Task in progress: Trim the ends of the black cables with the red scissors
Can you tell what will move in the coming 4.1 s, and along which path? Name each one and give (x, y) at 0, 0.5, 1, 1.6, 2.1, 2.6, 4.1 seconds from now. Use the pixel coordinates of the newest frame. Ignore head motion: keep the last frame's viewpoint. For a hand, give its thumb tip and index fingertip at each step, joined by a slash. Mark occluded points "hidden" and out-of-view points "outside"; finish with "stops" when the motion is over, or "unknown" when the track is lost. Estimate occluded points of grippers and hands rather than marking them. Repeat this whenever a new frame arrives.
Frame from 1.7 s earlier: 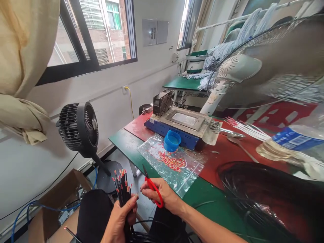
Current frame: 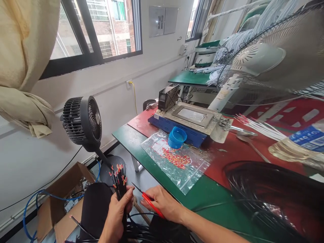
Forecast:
red scissors: (148, 201) (152, 195) (152, 195) (153, 203) (153, 203) (152, 200) (153, 196)
bundle of black cables with orange tips: (120, 188) (125, 191) (127, 193) (127, 194) (128, 196) (126, 193) (126, 192)
left hand: (131, 188)/(133, 188) (139, 196)/(140, 199) (140, 197)/(141, 200) (140, 200)/(142, 207) (142, 205)/(142, 207) (140, 198)/(140, 201) (139, 197)/(139, 197)
right hand: (141, 202)/(156, 205) (143, 191)/(147, 203) (143, 190)/(148, 203) (145, 198)/(150, 212) (145, 202)/(148, 213) (144, 196)/(145, 211) (144, 196)/(149, 204)

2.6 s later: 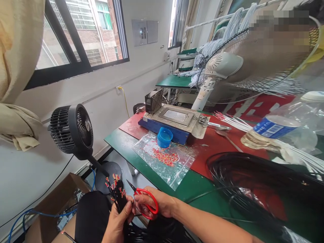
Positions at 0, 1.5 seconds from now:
right hand: (135, 196)/(137, 212) (135, 197)/(140, 204)

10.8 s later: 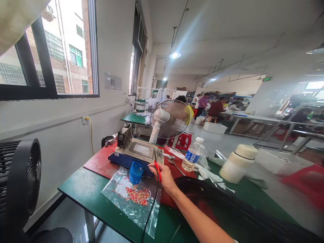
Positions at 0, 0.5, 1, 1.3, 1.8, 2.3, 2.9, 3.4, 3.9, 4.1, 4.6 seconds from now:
red scissors: (157, 169) (240, 185) (168, 209) outside outside outside outside outside outside outside outside
single black cable: (152, 208) (175, 226) hidden hidden hidden hidden hidden hidden hidden hidden hidden
right hand: (151, 166)/(149, 167) (244, 183)/(241, 185) (159, 207)/(167, 217) outside outside outside outside outside outside outside outside

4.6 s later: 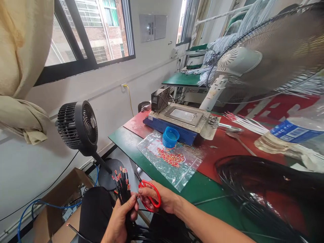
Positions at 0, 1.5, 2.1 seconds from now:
left hand: (134, 195)/(136, 197) (132, 193)/(135, 198) (132, 192)/(133, 191)

